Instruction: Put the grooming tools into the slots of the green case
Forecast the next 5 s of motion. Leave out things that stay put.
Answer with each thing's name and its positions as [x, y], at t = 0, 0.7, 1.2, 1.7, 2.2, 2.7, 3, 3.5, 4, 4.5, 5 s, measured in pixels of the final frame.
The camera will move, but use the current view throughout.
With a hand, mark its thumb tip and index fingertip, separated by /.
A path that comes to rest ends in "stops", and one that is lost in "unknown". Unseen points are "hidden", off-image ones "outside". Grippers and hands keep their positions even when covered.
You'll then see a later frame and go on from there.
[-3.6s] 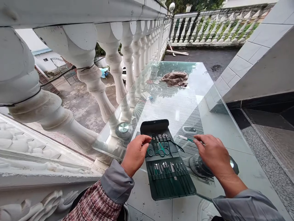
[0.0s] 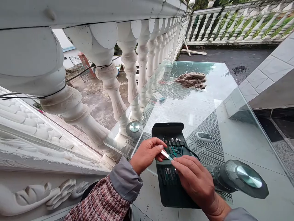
green-handled tweezers: [167, 156] [165, 150] [162, 153] [162, 150] [161, 150] [161, 151] [160, 149] [160, 145] stops
left hand: [167, 147]/[166, 148] [156, 142]/[158, 135] [155, 144]/[158, 136] [156, 145]/[159, 137] [156, 145]/[158, 137] [156, 145]/[158, 137] [157, 145]/[159, 137] [157, 145]/[159, 137] [157, 146]/[159, 138] [157, 145]/[158, 137] [153, 139]/[154, 132]
right hand: [181, 167]/[171, 164] [174, 157]/[168, 153] [170, 163]/[163, 158] [168, 160]/[162, 156] [166, 159]/[161, 157] [163, 154]/[164, 158] [162, 152]/[164, 152] [161, 151]/[165, 152] [164, 149]/[165, 151] [170, 147]/[167, 146] [163, 168]/[162, 158]

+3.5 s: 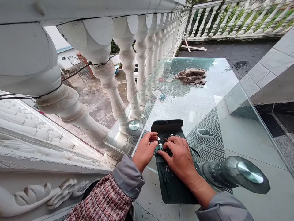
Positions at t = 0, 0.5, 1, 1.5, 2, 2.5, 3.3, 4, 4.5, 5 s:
left hand: [156, 143]/[158, 135] [157, 143]/[159, 136] [156, 143]/[158, 135] [153, 137]/[153, 129] [154, 137]/[154, 130] [154, 137]/[155, 129] [162, 143]/[166, 138] stops
right hand: [161, 149]/[165, 149] [164, 147]/[165, 149] [170, 145]/[167, 143] [163, 166]/[161, 156] [161, 166]/[161, 155] [164, 197]/[159, 190] [183, 159]/[179, 160] [185, 151]/[182, 153] [182, 153]/[180, 147] [188, 151]/[185, 142]

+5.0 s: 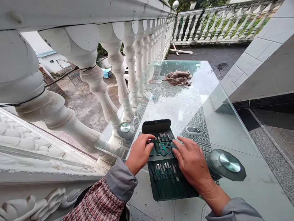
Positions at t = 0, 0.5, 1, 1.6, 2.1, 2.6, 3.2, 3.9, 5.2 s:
left hand: [151, 144]/[155, 139] [147, 139]/[150, 136] [151, 140]/[153, 138] [153, 144]/[155, 141] [153, 143]/[155, 141] [160, 150]/[162, 148] stops
right hand: [175, 149]/[173, 141] [202, 149]/[198, 142] [193, 155]/[189, 151] [183, 150]/[181, 148] [184, 191]/[177, 160] [188, 194]/[177, 167] [187, 190]/[179, 164] [187, 190]/[179, 164] [184, 191]/[174, 165]

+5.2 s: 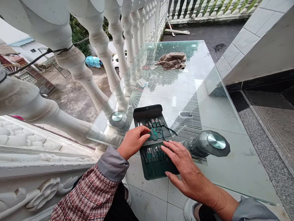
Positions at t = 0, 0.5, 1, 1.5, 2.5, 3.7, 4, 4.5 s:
right hand: [171, 170]/[162, 148] [173, 171]/[163, 149] [174, 171]/[163, 149] [211, 141]/[202, 137] [184, 162]/[180, 157] [177, 167]/[175, 158] [199, 144]/[197, 140] [188, 145]/[187, 145]

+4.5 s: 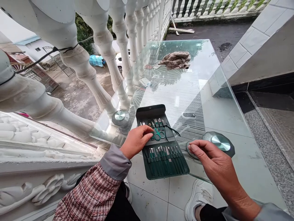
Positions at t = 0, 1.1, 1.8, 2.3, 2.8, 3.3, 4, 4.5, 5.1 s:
dark cuticle nippers: [171, 129] [170, 129] [191, 134] [210, 124] [205, 123] stops
pair of nail clippers: [158, 123] [158, 123] [158, 123] [158, 123] [158, 123] [158, 123] [155, 116] [166, 108] [192, 126]
left hand: [152, 135]/[153, 133] [162, 145]/[162, 145] [162, 145]/[161, 145] [163, 145]/[162, 146] [162, 147]/[161, 148] [163, 144]/[161, 148] [169, 155]/[166, 156] stops
right hand: [192, 146]/[190, 146] [176, 130]/[176, 134] [197, 136]/[195, 139] [219, 131]/[216, 134] [214, 126]/[212, 129] [159, 119]/[159, 120] [153, 115]/[154, 116] [165, 99]/[166, 101] [191, 118]/[191, 121]

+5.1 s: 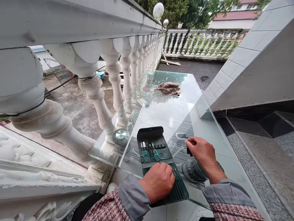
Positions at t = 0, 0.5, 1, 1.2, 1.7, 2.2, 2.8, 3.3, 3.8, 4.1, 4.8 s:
pair of nail clippers: [188, 149] [194, 145] stops
small green scissors: [158, 155] [158, 155] [158, 155] [158, 155] [161, 154] [163, 158] [175, 155] [188, 152] [185, 147] [185, 147] [189, 150]
left hand: [170, 178]/[168, 179] [171, 173]/[169, 174] [180, 179]/[172, 147] [151, 146]/[148, 150] [145, 148]/[146, 147] [146, 153]/[145, 151] [146, 153]/[145, 151] [147, 152]/[145, 151] [147, 153]/[145, 150] [144, 151]/[145, 151] [143, 151]/[145, 150]
right hand: [187, 141]/[188, 143] [188, 132]/[183, 130] [192, 143]/[164, 139] [173, 144]/[167, 147] [165, 155]/[165, 158] [170, 159]/[170, 163] [183, 158]/[182, 161] [194, 156]/[193, 160] [189, 150]/[190, 157] [186, 148]/[185, 149] [162, 158]/[165, 161]

